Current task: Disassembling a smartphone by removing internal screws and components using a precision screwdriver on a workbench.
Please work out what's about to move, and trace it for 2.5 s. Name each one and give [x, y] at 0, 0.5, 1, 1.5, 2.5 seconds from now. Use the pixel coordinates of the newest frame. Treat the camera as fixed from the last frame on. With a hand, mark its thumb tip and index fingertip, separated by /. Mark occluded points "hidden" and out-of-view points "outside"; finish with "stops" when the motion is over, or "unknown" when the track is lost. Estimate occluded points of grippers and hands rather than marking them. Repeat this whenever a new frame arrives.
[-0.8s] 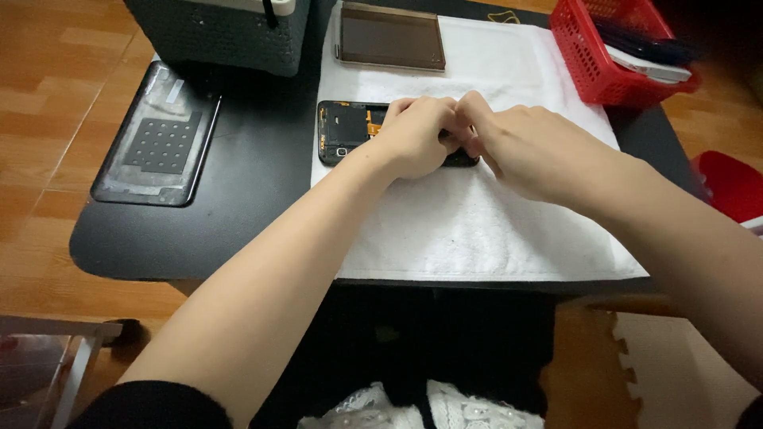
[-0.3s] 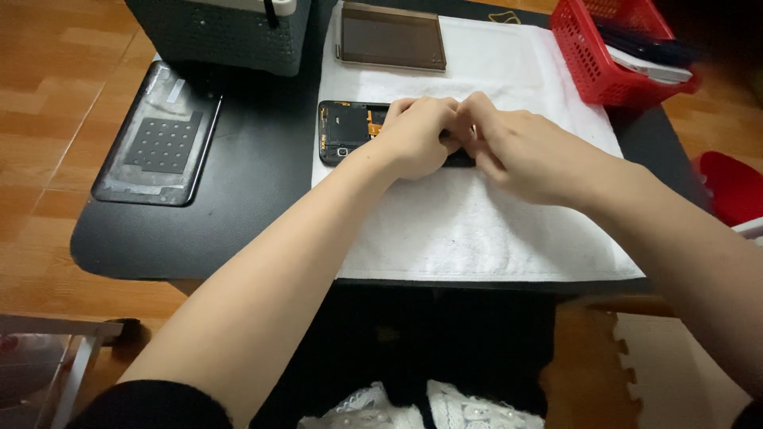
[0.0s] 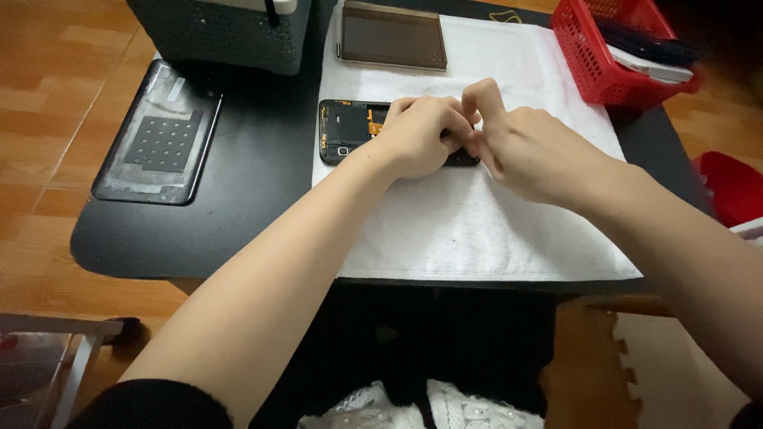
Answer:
thin metal precision screwdriver: hidden hidden [485, 149] [487, 149] [515, 148]
left hand: [460, 142]/[477, 153] [448, 134]/[475, 160] [444, 136]/[477, 161] [440, 136]/[477, 162] [467, 139]/[466, 148]
right hand: [477, 138]/[476, 121] [479, 135]/[480, 141] [501, 142]/[482, 132] [496, 145]/[481, 129] [517, 144]/[515, 131]

